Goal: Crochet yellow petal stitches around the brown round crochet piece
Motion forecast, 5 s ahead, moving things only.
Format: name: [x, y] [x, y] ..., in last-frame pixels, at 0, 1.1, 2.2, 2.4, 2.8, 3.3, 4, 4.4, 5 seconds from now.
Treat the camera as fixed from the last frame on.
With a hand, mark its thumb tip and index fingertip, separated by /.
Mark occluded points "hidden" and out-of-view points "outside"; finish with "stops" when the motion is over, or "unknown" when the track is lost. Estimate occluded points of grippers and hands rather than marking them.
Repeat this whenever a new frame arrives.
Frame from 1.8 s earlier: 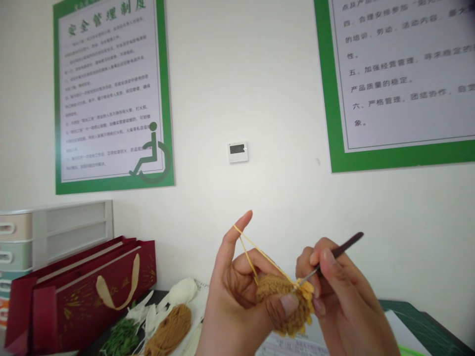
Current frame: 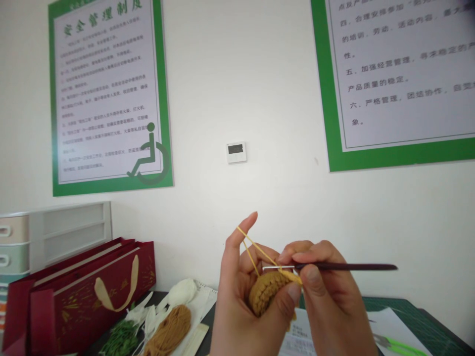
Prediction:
dark-handled crochet hook: [330, 267] [377, 294] [377, 286] [331, 253] [334, 282] [350, 310] [336, 266] [318, 261] [357, 281]
brown round crochet piece with yellow petals: [272, 294] [286, 288] [288, 293] [289, 295] [278, 300] [279, 303] [289, 320] [281, 296] [289, 289]
left hand: [298, 276]/[249, 216] [298, 280]/[243, 221] [297, 277]/[226, 217] [301, 281]/[239, 216] [288, 269]/[247, 219] [285, 272]/[246, 218] [309, 318]/[253, 216] [303, 291]/[260, 220] [296, 275]/[232, 217]
right hand: [307, 265]/[300, 268] [334, 289]/[328, 280] [340, 276]/[331, 275] [325, 249]/[315, 271] [309, 281]/[308, 279] [305, 298]/[305, 298] [341, 268]/[324, 284] [311, 254]/[302, 272] [310, 273]/[307, 272]

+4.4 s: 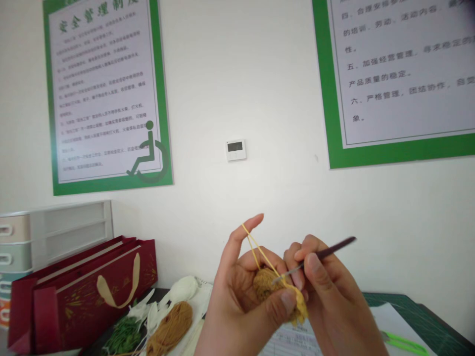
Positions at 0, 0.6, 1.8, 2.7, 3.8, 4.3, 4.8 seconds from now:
dark-handled crochet hook: [315, 259] [354, 279] [321, 306] [369, 315] [335, 310] [325, 259] [384, 304]
brown round crochet piece with yellow petals: [278, 295] [286, 287] [283, 305] [293, 330] [285, 314] [283, 322] [289, 339]
left hand: [299, 290]/[257, 218] [293, 273]/[230, 215] [299, 288]/[260, 223] [295, 314]/[287, 236] [310, 306]/[280, 230] [292, 310]/[281, 237] [299, 342]/[306, 251]
right hand: [309, 251]/[300, 270] [307, 271]/[304, 270] [300, 290]/[299, 295] [361, 300]/[357, 296] [307, 286]/[309, 290] [325, 248]/[321, 277] [387, 295]/[374, 298]

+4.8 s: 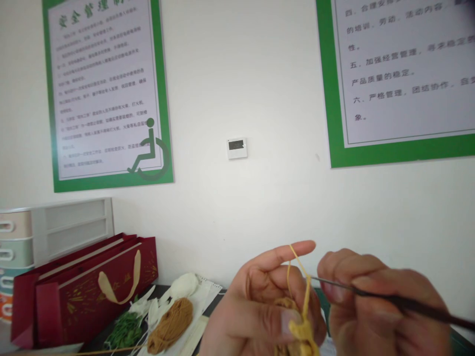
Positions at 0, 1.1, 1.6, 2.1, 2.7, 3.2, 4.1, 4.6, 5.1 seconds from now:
dark-handled crochet hook: [386, 300] [336, 254] [395, 268] [326, 251] [328, 247] [331, 246] [375, 254] [340, 301] [360, 253]
brown round crochet piece with yellow petals: [291, 332] [297, 323] [282, 332] [295, 304] [294, 299] [294, 302] [296, 313] [298, 313] [293, 311]
left hand: [301, 335]/[308, 248] [320, 314]/[292, 233] [297, 337]/[311, 253] [318, 293]/[291, 230] [297, 254]/[279, 230] [296, 256]/[280, 234] [297, 264]/[285, 240] [298, 263]/[280, 234] [296, 261]/[279, 235]
right hand: [389, 290]/[376, 293] [326, 246]/[327, 271] [362, 261]/[357, 272] [306, 246]/[303, 251] [302, 243]/[300, 245] [308, 242]/[305, 246] [328, 257]/[324, 255] [298, 270]/[298, 274] [329, 251]/[320, 257]

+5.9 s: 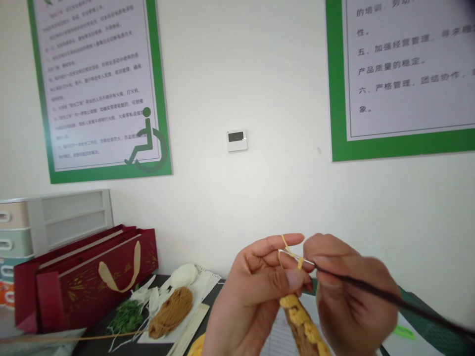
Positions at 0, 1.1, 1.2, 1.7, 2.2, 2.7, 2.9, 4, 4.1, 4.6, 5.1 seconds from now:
dark-handled crochet hook: hidden [339, 237] [347, 237] [370, 278] [371, 275] [315, 297] [348, 294] [331, 260] [341, 294] [349, 291] [306, 235]
brown round crochet piece with yellow petals: [303, 330] [291, 301] [292, 299] [288, 297] [287, 295] [291, 300] [278, 290] [285, 291] [284, 286] [286, 295] [284, 297]
left hand: [309, 275]/[299, 237] [296, 258]/[284, 236] [296, 259]/[284, 237] [293, 256]/[280, 236] [291, 255]/[279, 236] [290, 250]/[275, 227] [283, 246]/[268, 223] [287, 249]/[273, 230] [291, 251]/[276, 231] [295, 263]/[285, 233] [293, 261]/[284, 245]

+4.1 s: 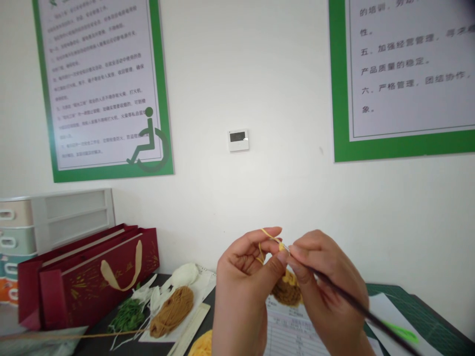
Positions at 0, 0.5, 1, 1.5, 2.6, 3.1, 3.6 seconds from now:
dark-handled crochet hook: [345, 296] [352, 292] [309, 235] [328, 233] hidden [303, 296] [308, 293]
brown round crochet piece with yellow petals: [287, 287] [289, 296] [287, 297] [289, 278] [293, 331] [286, 327] [285, 322]
left hand: [294, 252]/[279, 231] [298, 264]/[287, 233] [295, 262]/[287, 246] [298, 252]/[288, 229] [290, 289]/[290, 276] [280, 290]/[282, 280] [280, 287]/[282, 277]
right hand: [291, 258]/[290, 263] [303, 264]/[301, 266] [307, 228]/[300, 252] [302, 228]/[298, 232] unknown

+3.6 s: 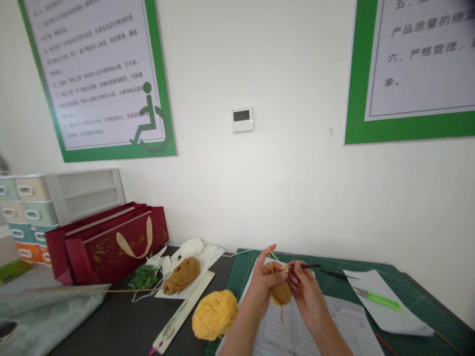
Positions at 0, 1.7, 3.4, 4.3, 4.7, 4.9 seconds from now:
dark-handled crochet hook: [303, 267] [317, 262] [301, 292] [296, 268] [300, 269] [308, 267]
brown round crochet piece with yellow petals: [280, 289] [279, 281] [281, 283] [280, 274] [283, 282] [285, 285]
right hand: [293, 263]/[288, 256] [304, 258]/[301, 248] [284, 275]/[286, 260] [295, 261]/[290, 254] [292, 263]/[288, 255] [291, 263]/[289, 252]

